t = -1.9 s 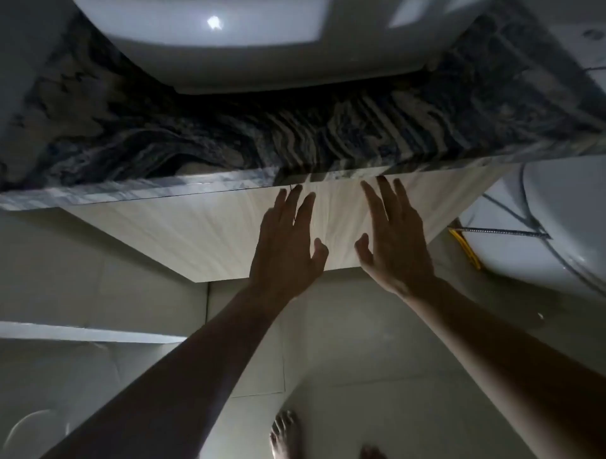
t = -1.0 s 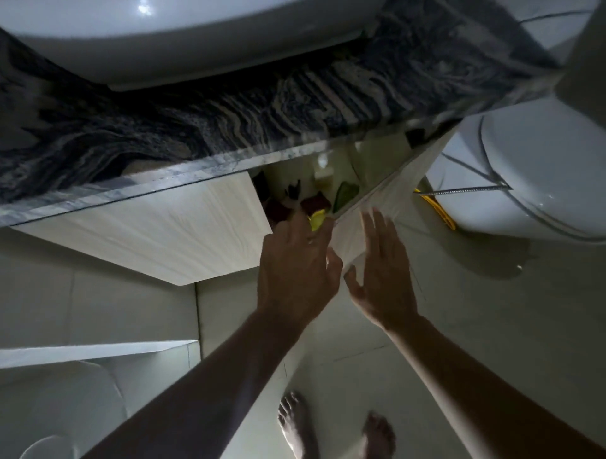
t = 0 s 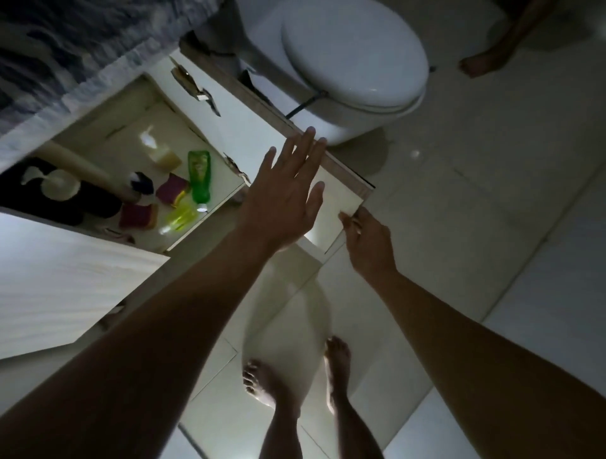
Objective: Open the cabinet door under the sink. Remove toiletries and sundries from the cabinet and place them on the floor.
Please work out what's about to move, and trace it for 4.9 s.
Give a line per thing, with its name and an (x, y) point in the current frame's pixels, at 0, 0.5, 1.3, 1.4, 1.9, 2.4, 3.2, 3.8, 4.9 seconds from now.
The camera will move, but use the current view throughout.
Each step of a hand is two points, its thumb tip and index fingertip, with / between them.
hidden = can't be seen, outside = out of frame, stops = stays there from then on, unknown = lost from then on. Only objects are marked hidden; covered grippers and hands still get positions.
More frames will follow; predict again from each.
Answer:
light wood cabinet door: (270, 156) (304, 154) stops
light wood cabinet door: (62, 279) (62, 279) (45, 287) (52, 295) outside (25, 372) (14, 435) (14, 435) hidden
left hand: (321, 183)/(317, 143) (111, 236)/(69, 198) outside outside outside outside outside (122, 224)/(118, 208) (186, 223)/(170, 200)
right hand: (343, 215)/(345, 215) (214, 268)/(208, 259) (46, 250)/(37, 239) (71, 280)/(51, 264) outside outside (53, 298)/(35, 293) (184, 198)/(168, 181) (215, 202)/(193, 190)

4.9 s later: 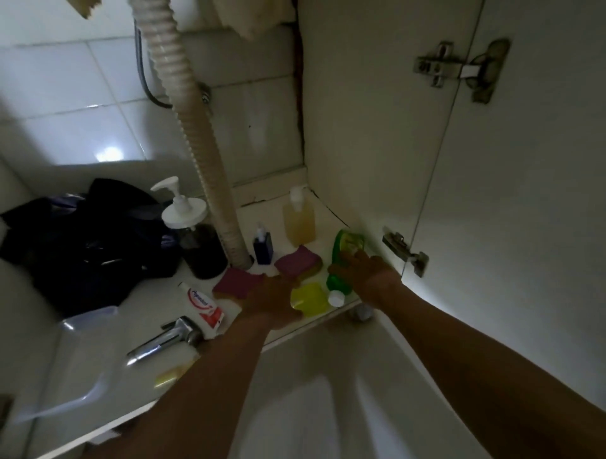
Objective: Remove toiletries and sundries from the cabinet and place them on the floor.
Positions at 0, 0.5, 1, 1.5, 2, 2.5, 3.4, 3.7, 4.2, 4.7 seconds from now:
green dish soap bottle: (345, 262) (343, 263) (348, 260) (413, 305) (425, 371) (414, 356) (413, 345) stops
pale amber square pump bottle: (299, 220) (299, 220) (304, 221) (366, 244) (390, 359) (366, 342) (358, 345) stops
small yellow-green pump bottle: (309, 299) (309, 299) (309, 299) (309, 299) (309, 299) (309, 299) (294, 308) (298, 309) (351, 370) (343, 382)
small dark blue bottle: (263, 247) (263, 247) (263, 247) (263, 247) (263, 247) (263, 247) (265, 235) (283, 251) (308, 289) (312, 377)
left hand: (306, 310)/(294, 272) (306, 245)/(288, 216) (310, 217)/(279, 188) (375, 241)/(350, 208) (398, 369)/(379, 334) (367, 357)/(356, 325) (275, 239)/(251, 226) (281, 251)/(271, 239) (314, 291)/(299, 303) (320, 379)/(306, 377)
right hand: (361, 289)/(332, 263) (355, 298)/(329, 271) (368, 313)/(342, 273) (406, 297)/(418, 279) (417, 371)/(431, 353) (408, 358)/(420, 337) (300, 317)/(287, 283) (310, 325)/(300, 296) (347, 388)/(357, 354) (341, 396)/(350, 367)

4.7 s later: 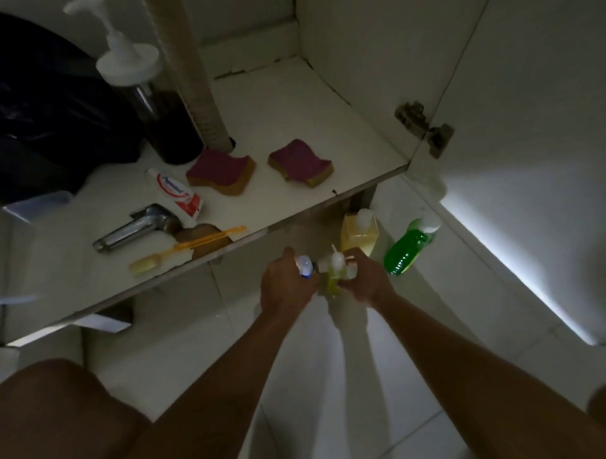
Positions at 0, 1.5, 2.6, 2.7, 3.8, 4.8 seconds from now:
purple and yellow sponge: (221, 171) (256, 156) (332, 307) (334, 307) hidden (319, 312)
purple and yellow sponge: (300, 163) (313, 157) (358, 286) (359, 286) hidden (366, 297)
large dark bottle with white pump: (151, 104) (151, 104) (151, 104) (151, 104) (163, 113) (331, 155)
left hand: (314, 268)/(299, 266) (255, 182)/(240, 140) (328, 319)/(321, 289) (332, 315)/(324, 290) (165, 136)/(133, 99) (346, 185)/(329, 125)
right hand: (333, 284)/(344, 258) (310, 177)/(325, 149) (367, 294)/(372, 278) (367, 294)/(371, 280) (164, 114)/(137, 67) (325, 122)/(356, 66)

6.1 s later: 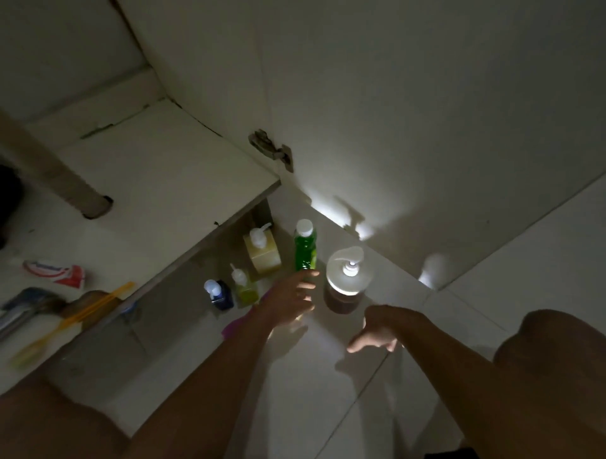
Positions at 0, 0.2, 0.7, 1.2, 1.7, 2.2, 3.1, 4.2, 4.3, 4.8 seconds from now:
red and white toothpaste tube: (54, 274) (54, 274) (54, 274) (77, 272) (78, 234) (185, 356) (190, 364) (190, 359) stops
orange-yellow toothbrush: (74, 320) (74, 320) (74, 320) (57, 328) (153, 296) (222, 351) (204, 351) stops
chrome bidet sprayer head: (28, 308) (28, 308) (28, 308) (28, 308) (28, 308) (28, 308) (28, 308) (31, 306) (59, 298) (287, 347)
clear plastic storage box: outside outside outside outside outside outside outside outside outside (204, 370)
left hand: (310, 307)/(318, 277) (252, 282)/(260, 267) (13, 268)/(16, 248) (66, 273)/(75, 253) (67, 227)/(71, 221) (176, 346)/(171, 350) (172, 346)/(168, 336) outside outside (177, 337)/(182, 335)
right hand: (347, 351)/(368, 337) (294, 323)/(310, 310) (60, 273)/(67, 263) (82, 312)/(84, 312) (171, 303)/(170, 297) (230, 358)/(230, 355) (165, 323)/(177, 318) (55, 309)/(65, 287) (76, 304)/(92, 285) (289, 348)/(303, 342)

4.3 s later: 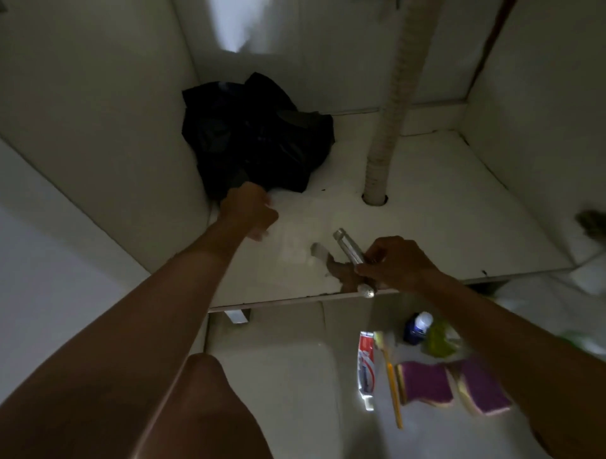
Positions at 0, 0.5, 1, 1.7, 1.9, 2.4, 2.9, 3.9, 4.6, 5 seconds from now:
chrome bidet sprayer head: (354, 260) (514, 457) outside stops
clear plastic storage box: (275, 246) (433, 409) outside outside stops
black plastic bag: (254, 134) (254, 134) (254, 134) (254, 134) (254, 134) (260, 139) (266, 138) (295, 114) outside (245, 415)
left hand: (273, 218)/(269, 211) (422, 359)/(420, 358) (439, 422)/(433, 408) (411, 266)/(420, 270) (319, 177)/(319, 179) (255, 159)/(200, 156) (256, 169)/(235, 160) (315, 161)/(300, 133) outside/(284, 455) outside/(236, 415)
right hand: (354, 270)/(365, 261) (505, 456)/outside outside (451, 300)/(456, 299) (384, 231)/(385, 219) (293, 154)/(331, 114) (285, 148)/(319, 147) (331, 154)/(330, 136) outside/(317, 454) (299, 447)/(323, 402)

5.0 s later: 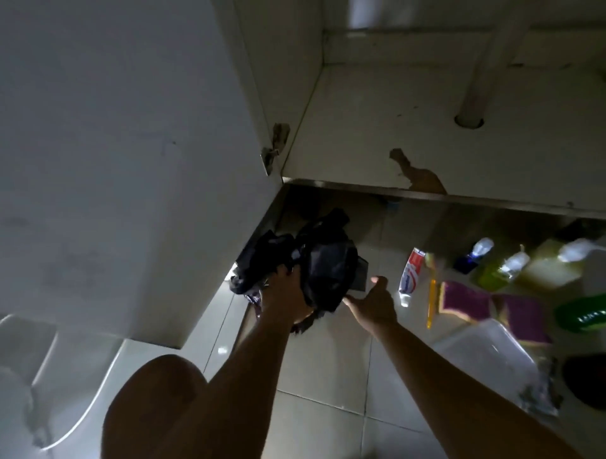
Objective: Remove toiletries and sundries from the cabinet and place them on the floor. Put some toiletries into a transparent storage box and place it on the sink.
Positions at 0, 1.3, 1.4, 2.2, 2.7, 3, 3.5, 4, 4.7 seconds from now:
orange-yellow toothbrush: (432, 292) (432, 292) (432, 292) (432, 292) (433, 284) (431, 288) (461, 358) (449, 366) (445, 369)
clear plastic storage box: (483, 364) (483, 364) (483, 364) (431, 372) (407, 362) (406, 362) (424, 351) (428, 350) (431, 356)
black plastic bag: (303, 267) (296, 282) stops
left hand: (315, 301)/(297, 264) (387, 315)/(378, 262) (443, 317)/(423, 282) (417, 348)/(410, 334) (380, 341)/(379, 340) (378, 337)/(376, 333) (396, 333)/(388, 325) (404, 335)/(397, 327) (400, 338)/(395, 332)
right hand: (340, 297)/(366, 279) (500, 314)/(495, 309) (522, 330)/(518, 319) (492, 358)/(488, 349) (427, 304)/(453, 299) (430, 313)/(439, 312) (478, 386)/(484, 388) (451, 373)/(471, 390) (415, 279)/(434, 277)

